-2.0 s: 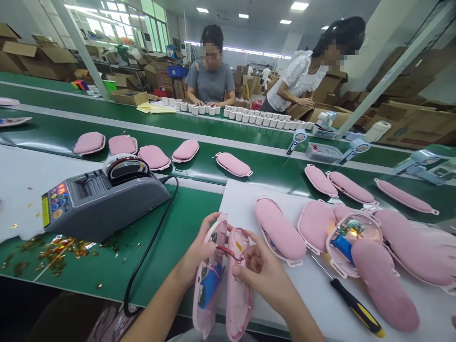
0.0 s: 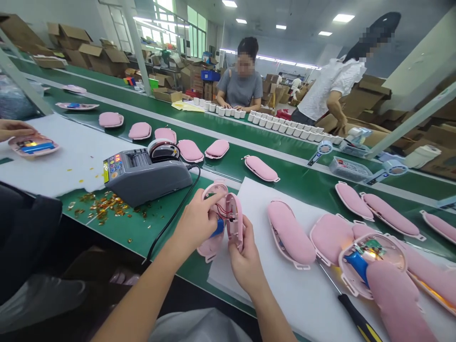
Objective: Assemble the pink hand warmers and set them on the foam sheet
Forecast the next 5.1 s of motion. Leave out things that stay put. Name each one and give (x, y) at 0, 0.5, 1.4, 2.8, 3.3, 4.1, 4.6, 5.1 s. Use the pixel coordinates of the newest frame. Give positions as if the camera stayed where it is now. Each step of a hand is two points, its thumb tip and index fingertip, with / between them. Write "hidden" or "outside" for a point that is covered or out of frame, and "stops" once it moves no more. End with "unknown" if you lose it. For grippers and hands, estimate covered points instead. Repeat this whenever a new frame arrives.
pink oval hand warmer: (223, 220) (221, 223) (208, 216) (253, 258) (251, 266) (240, 231) (239, 218) (261, 187)
left hand: (210, 211)/(226, 194) (217, 208)/(220, 214) (211, 209)/(204, 188) (245, 261)/(243, 213) (269, 319)/(262, 217) (224, 236)/(233, 225) (230, 213)/(234, 214) (225, 200)/(230, 188)
right hand: (230, 239)/(234, 212) (239, 220)/(235, 208) (213, 201)/(216, 207) unknown

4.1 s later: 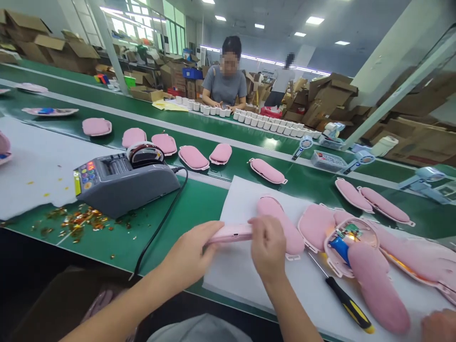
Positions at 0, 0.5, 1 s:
pink oval hand warmer: (232, 233) (231, 219) (250, 186)
left hand: (217, 240)/(224, 228) (221, 215)/(225, 216) (214, 203)/(219, 190)
right hand: (258, 222)/(248, 227) (235, 220)/(236, 219) (259, 186)/(259, 190)

